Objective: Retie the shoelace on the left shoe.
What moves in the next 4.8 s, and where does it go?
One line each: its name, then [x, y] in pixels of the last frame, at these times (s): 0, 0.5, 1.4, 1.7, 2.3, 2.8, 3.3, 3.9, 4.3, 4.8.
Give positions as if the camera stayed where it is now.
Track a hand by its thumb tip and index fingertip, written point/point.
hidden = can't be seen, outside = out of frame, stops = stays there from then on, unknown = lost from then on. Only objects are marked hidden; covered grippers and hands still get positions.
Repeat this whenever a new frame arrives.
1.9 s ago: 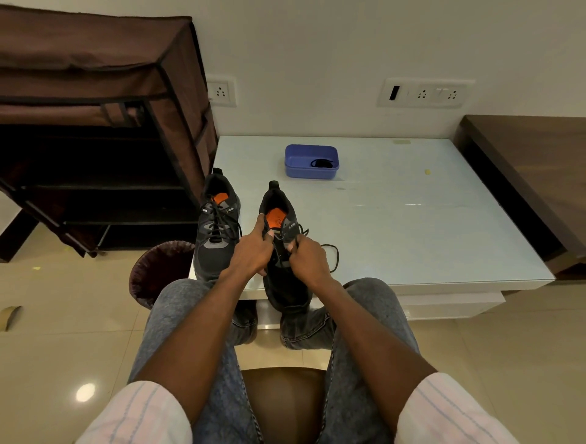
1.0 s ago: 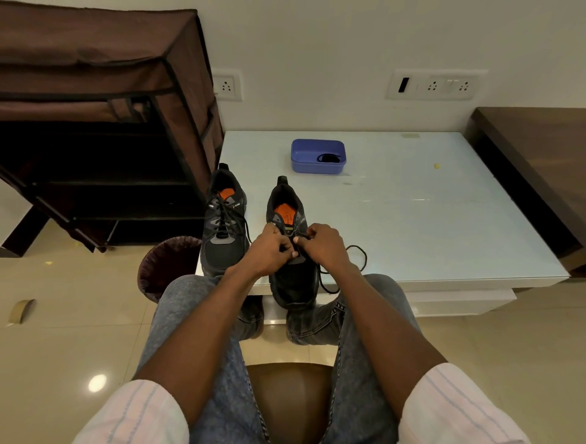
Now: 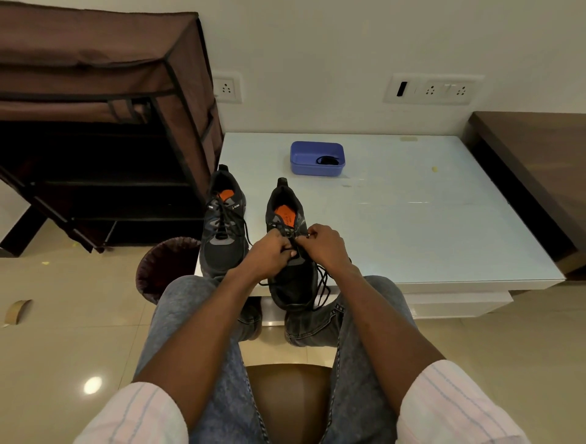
old black shoelace: [321, 277] [258, 240] [255, 236] [300, 249] [272, 229] [254, 239] [262, 234] [250, 226] [262, 238] [250, 226]
left hand: [290, 248]/[282, 258] [228, 210]/[237, 216] [228, 215]/[234, 223] [294, 254]/[291, 247] [270, 231]/[269, 239] [232, 211]/[233, 210] [258, 217]/[262, 218] [238, 224]/[243, 218] [271, 221]/[275, 221] [244, 220]/[249, 220]
right hand: [299, 237]/[310, 245] [298, 236]/[307, 245] [297, 238]/[306, 246] [298, 238]/[306, 244] [297, 233]/[309, 234] [282, 250]/[282, 251] [298, 236]/[298, 233] [312, 226]/[318, 237] [284, 245]/[278, 242] [303, 230]/[296, 230]

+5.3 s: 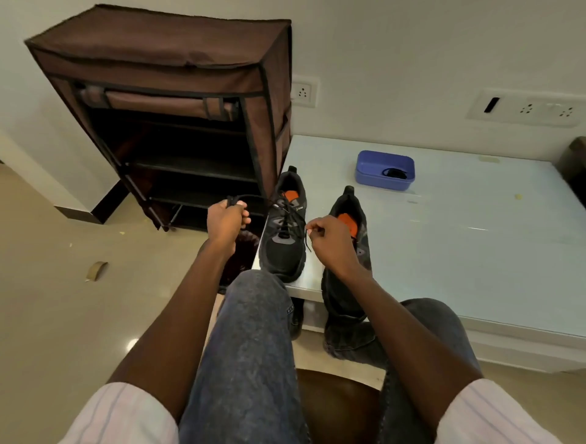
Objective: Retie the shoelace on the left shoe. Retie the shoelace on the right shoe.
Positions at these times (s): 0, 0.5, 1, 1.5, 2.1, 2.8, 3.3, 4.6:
new black shoelace: [395, 173] [395, 173] [395, 173] [395, 173] [390, 168] [375, 195] [350, 306] [349, 315]
left hand: [240, 206]/[245, 207] [209, 219]/[210, 223] [214, 217]/[213, 222] [322, 194]/[325, 191] [361, 192]/[350, 175] [349, 190]/[346, 178] [348, 289]/[353, 276] [348, 300]/[350, 302]
right hand: [316, 230]/[306, 232] [269, 229]/[267, 235] [271, 231]/[264, 229] [356, 211]/[351, 208] [369, 166]/[384, 169] [384, 186]/[378, 185] [351, 303]/[347, 297] [359, 306]/[357, 304]

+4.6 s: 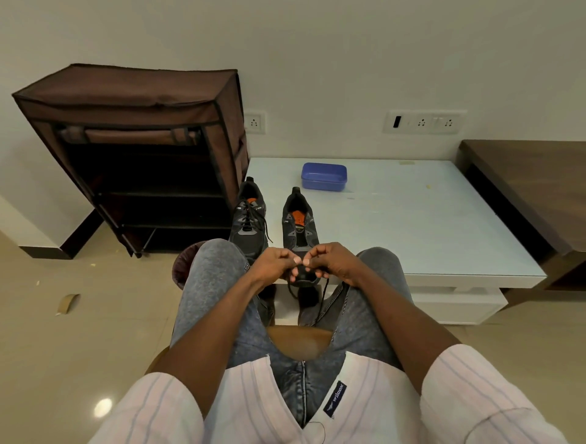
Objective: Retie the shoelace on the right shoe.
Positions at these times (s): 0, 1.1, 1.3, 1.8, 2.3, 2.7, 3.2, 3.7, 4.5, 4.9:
new black shoelace: [303, 277] [302, 259] [319, 273] [317, 284] [327, 280] [323, 279] [321, 284] [320, 281] stops
left hand: [299, 261]/[300, 263] [297, 250]/[298, 254] [292, 247]/[293, 250] [305, 244]/[300, 240] [313, 265]/[293, 250] [317, 282]/[301, 249] [314, 278]/[298, 255] [319, 282]/[299, 252] [299, 252]/[301, 250] [299, 255]/[305, 258]
right hand: [307, 265]/[306, 264] [305, 258]/[302, 249] [317, 246]/[312, 250] [315, 251]/[310, 251] [324, 251]/[319, 252] [322, 249]/[316, 251] [316, 251]/[312, 254] [314, 253]/[308, 253] [317, 252]/[313, 243] [313, 253]/[311, 246]

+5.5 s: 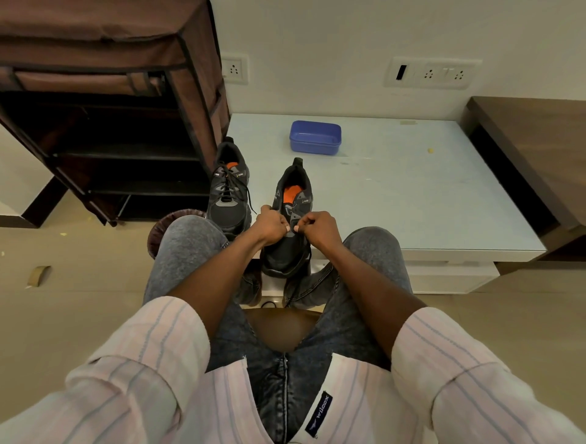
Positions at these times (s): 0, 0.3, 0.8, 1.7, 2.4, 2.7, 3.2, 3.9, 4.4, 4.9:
new black shoelace: [307, 256] [306, 257] [265, 208] [283, 274] [273, 285] [257, 295] [282, 279] [264, 277] stops
left hand: [284, 227]/[283, 235] [286, 226]/[282, 229] [247, 210]/[247, 213] [284, 244]/[280, 250] [290, 242]/[282, 247] [260, 286]/[256, 285] [292, 236]/[277, 236] [272, 261]/[266, 263] [282, 236]/[274, 238] [272, 249]/[270, 252]

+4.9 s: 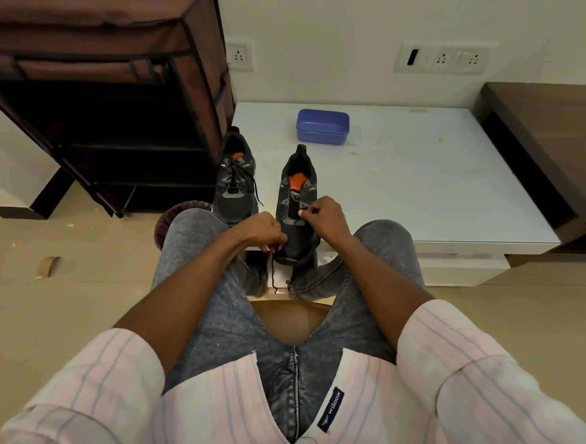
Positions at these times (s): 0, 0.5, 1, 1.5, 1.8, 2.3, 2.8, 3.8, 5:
new black shoelace: [273, 268] [259, 243] [255, 243] [255, 242] [292, 217] [306, 217] [306, 218] [292, 218] [286, 218]
left hand: [280, 241]/[277, 244] [284, 224]/[284, 225] [282, 219]/[282, 225] [282, 216]/[281, 222] [277, 215]/[277, 220] [273, 216]/[274, 216] [287, 217]/[286, 221] [273, 214]/[275, 216] [277, 220]/[277, 215]
right hand: [301, 213]/[310, 225] [292, 225]/[289, 220] [292, 219]/[287, 218] [299, 216]/[294, 214] [309, 212]/[307, 202] [324, 211]/[316, 215] [315, 211]/[310, 217] [304, 213]/[296, 218] [292, 219]/[285, 219]

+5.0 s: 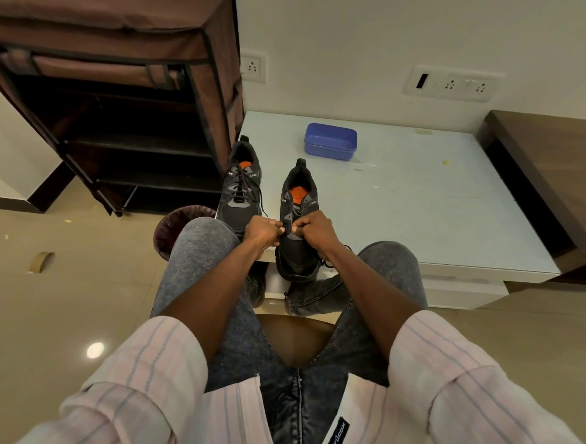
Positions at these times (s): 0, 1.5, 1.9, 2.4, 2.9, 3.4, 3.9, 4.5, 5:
new black shoelace: [290, 232] [297, 234] [297, 233] [268, 290] [276, 253] [273, 270] [272, 281] stops
left hand: [281, 232]/[281, 227] [264, 276]/[261, 282] [287, 232]/[281, 236] [268, 276]/[266, 274] [263, 289]/[260, 287] [286, 234]/[280, 238] [284, 241]/[282, 243] [289, 247]/[279, 236] [299, 248]/[282, 241]
right hand: [297, 233]/[289, 232] [302, 216]/[313, 217] [299, 218]/[316, 218] [299, 217]/[318, 215] [299, 217]/[318, 216] [299, 217]/[319, 216] [300, 217]/[318, 216] [304, 223]/[318, 226] [316, 247]/[322, 247]

